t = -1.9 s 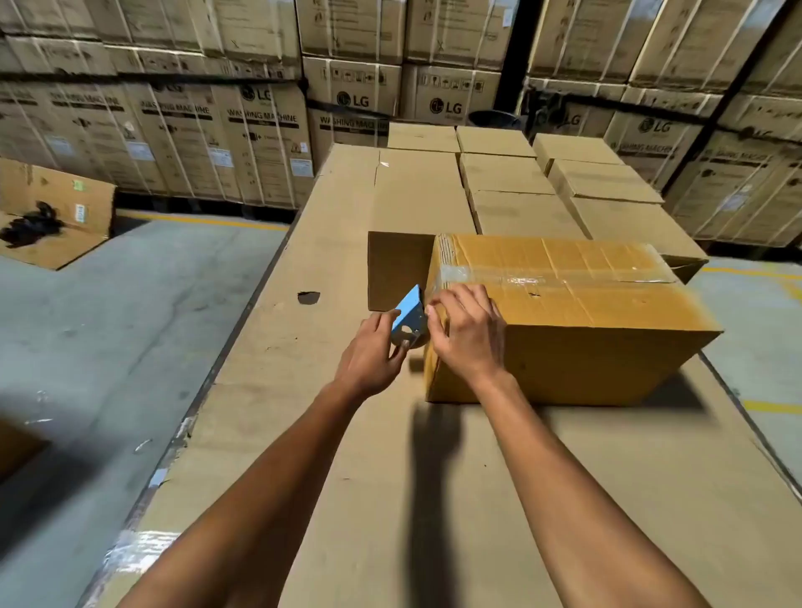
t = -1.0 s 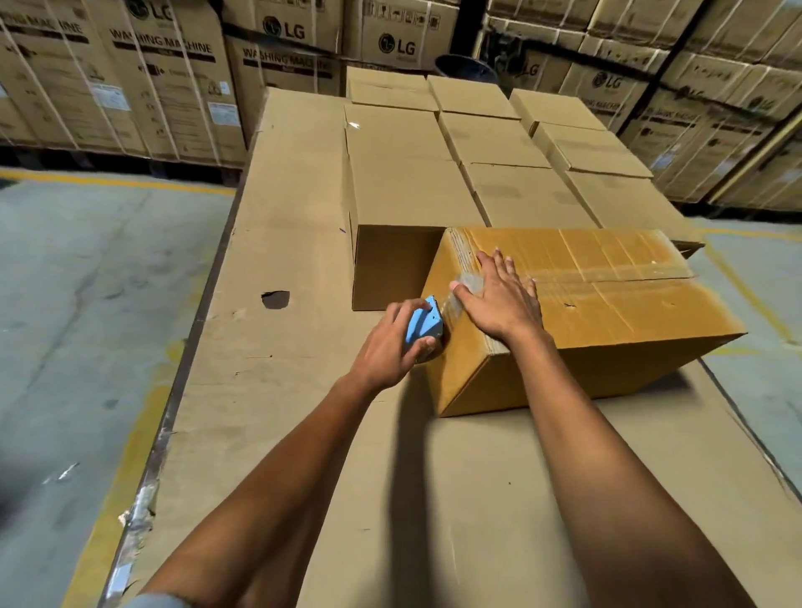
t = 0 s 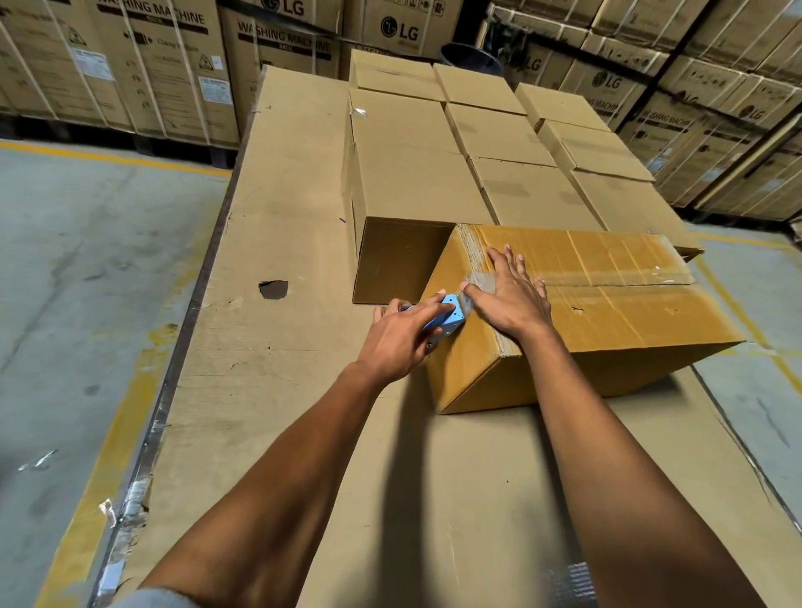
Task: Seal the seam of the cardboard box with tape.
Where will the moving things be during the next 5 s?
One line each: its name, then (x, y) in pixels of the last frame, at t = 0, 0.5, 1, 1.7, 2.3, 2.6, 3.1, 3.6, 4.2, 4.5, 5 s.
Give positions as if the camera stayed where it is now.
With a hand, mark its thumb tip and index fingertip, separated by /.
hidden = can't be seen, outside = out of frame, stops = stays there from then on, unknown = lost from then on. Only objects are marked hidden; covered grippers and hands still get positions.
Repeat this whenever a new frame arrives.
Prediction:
blue tape dispenser with tape roll: (441, 318) (444, 321) (445, 322) (411, 340) (423, 306) (422, 316) (417, 313) (421, 317) (411, 335) (407, 338) (401, 368)
left hand: (438, 330)/(447, 303) (431, 342)/(446, 303) (438, 332)/(448, 305) (431, 325)/(438, 319) (409, 315)/(433, 281) (422, 305)/(428, 282) (408, 323)/(416, 285) (411, 327)/(419, 290) (402, 305)/(411, 292) (388, 292)/(407, 298) (401, 313)/(418, 334)
right hand: (464, 282)/(491, 247) (465, 283)/(490, 248) (465, 284)/(490, 247) (465, 283)/(492, 247) (465, 281)/(491, 244) (463, 282)/(492, 245) (456, 277)/(489, 246) (462, 313)/(489, 251) (451, 299)/(455, 248) (443, 300)/(434, 262) (439, 320)/(437, 308)

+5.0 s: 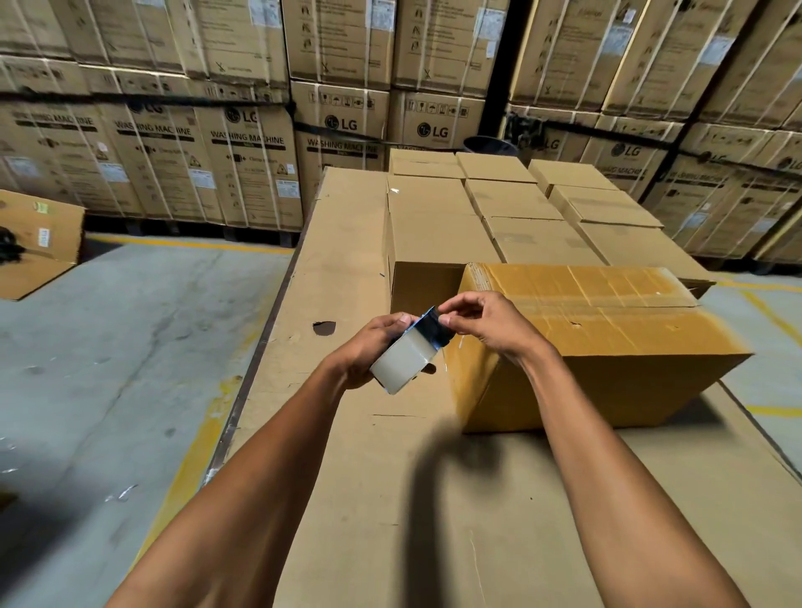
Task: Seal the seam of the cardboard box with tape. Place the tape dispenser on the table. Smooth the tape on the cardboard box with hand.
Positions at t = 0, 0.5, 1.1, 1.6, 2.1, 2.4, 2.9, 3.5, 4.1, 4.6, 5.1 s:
blue tape dispenser with tape roll: (411, 352) (391, 378) (379, 376) (379, 402) (376, 408) stops
left hand: (414, 318)/(428, 334) (403, 350)/(419, 365) (357, 333)/(367, 358) (369, 416)/(360, 393) (385, 370)/(374, 350) (448, 326)/(445, 309) (484, 306)/(477, 322) (473, 328)/(471, 327) (478, 318)/(471, 322) (476, 300)/(479, 316) (473, 320)/(471, 316)
right hand: (442, 322)/(440, 313) (414, 372)/(410, 331) (396, 404)/(398, 371) (387, 424)/(396, 392) (406, 371)/(405, 345) (454, 304)/(450, 285) (490, 301)/(535, 292) (506, 308)/(526, 292) (497, 304)/(517, 289) (490, 289)/(531, 292) (502, 301)/(521, 290)

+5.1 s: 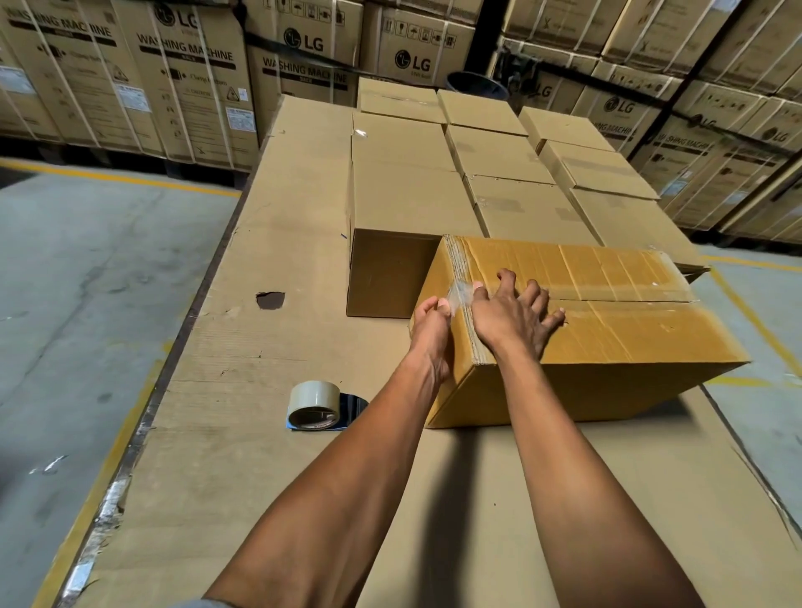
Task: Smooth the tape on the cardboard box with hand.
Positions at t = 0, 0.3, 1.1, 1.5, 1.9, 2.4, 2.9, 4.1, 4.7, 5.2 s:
left hand: (445, 305)/(443, 299) (447, 272)/(448, 297) (442, 286)/(441, 307) (445, 297)/(442, 314) (437, 303)/(435, 301) (445, 296)/(443, 302) (444, 286)/(444, 306) (444, 307)/(446, 303) (455, 297)/(451, 314) (448, 278)/(449, 311)
right hand: (482, 288)/(505, 273) (461, 272)/(512, 264) (464, 273)/(510, 255) (472, 279)/(495, 254) (491, 290)/(508, 252) (485, 285)/(500, 259) (462, 275)/(503, 259) (485, 289)/(510, 258) (479, 288)/(522, 263) (470, 277)/(524, 266)

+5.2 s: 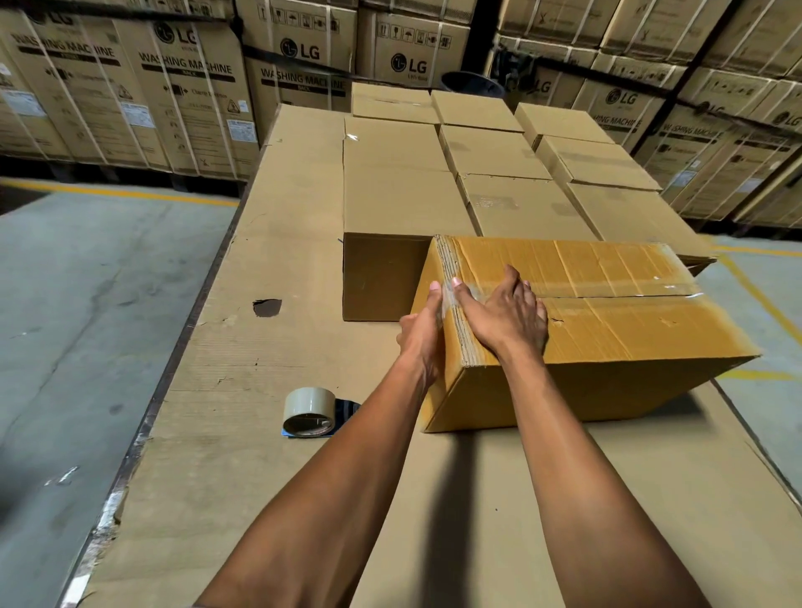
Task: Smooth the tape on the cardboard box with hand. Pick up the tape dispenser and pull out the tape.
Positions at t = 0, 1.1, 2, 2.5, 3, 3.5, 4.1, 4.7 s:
blue tape dispenser with tape roll: (317, 414) (317, 414) (328, 410) (328, 363) (333, 386) (332, 411) (328, 398) (320, 389)
left hand: (439, 279)/(443, 314) (340, 342)/(343, 346) (329, 425)/(330, 388) (324, 383)/(318, 349) (341, 401)/(326, 358) (341, 417)/(330, 373) (336, 414)/(320, 362) (336, 404)/(318, 353)
right hand: (459, 278)/(516, 265) (379, 335)/(368, 323) (343, 435)/(342, 395) (351, 381)/(372, 332) (374, 359)/(382, 360) (386, 369)/(383, 373) (382, 355)/(371, 368) (369, 360)/(377, 370)

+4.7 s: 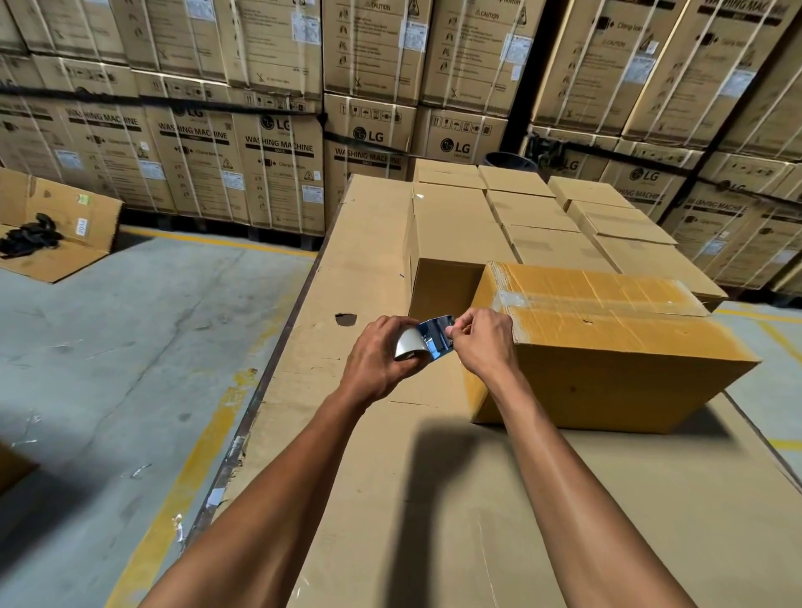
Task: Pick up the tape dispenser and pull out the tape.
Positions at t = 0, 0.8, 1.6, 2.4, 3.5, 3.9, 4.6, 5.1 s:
blue tape dispenser with tape roll: (420, 341) (425, 334) (428, 335) (430, 331) (405, 328) (400, 335) (391, 357) (396, 372)
left hand: (426, 358)/(414, 323) (429, 345)/(415, 317) (426, 343)/(417, 317) (429, 343)/(423, 311) (407, 331)/(404, 316) (400, 337)/(397, 320) (388, 365)/(390, 344) (393, 380)/(394, 358)
right hand: (450, 328)/(456, 335) (465, 317)/(469, 322) (477, 317)/(479, 319) (485, 335)/(473, 329) (450, 308)/(447, 308) (423, 350)/(426, 317) (404, 375)/(413, 349) (404, 393)/(414, 367)

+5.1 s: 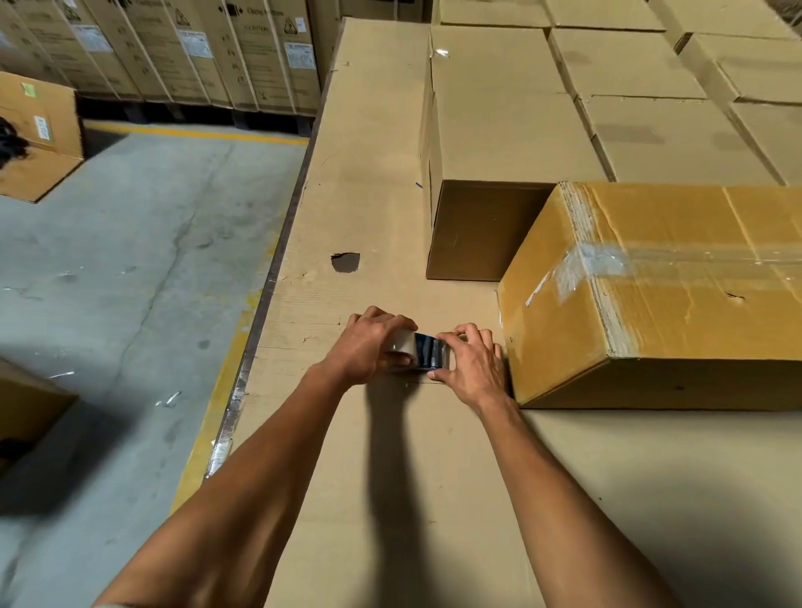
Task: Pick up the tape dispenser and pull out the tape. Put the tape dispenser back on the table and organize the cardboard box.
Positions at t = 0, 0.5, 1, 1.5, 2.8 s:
blue tape dispenser with tape roll: (414, 351) (416, 358) (414, 357) (406, 355) (461, 440)
left hand: (410, 361)/(410, 327) (405, 373)/(407, 308) (406, 376)/(407, 308) (404, 371)/(396, 314) (656, 426)/(677, 349)
right hand: (425, 375)/(438, 336) (433, 376)/(437, 336) (420, 386)/(430, 329) (412, 369)/(416, 332) (726, 427)/(790, 345)

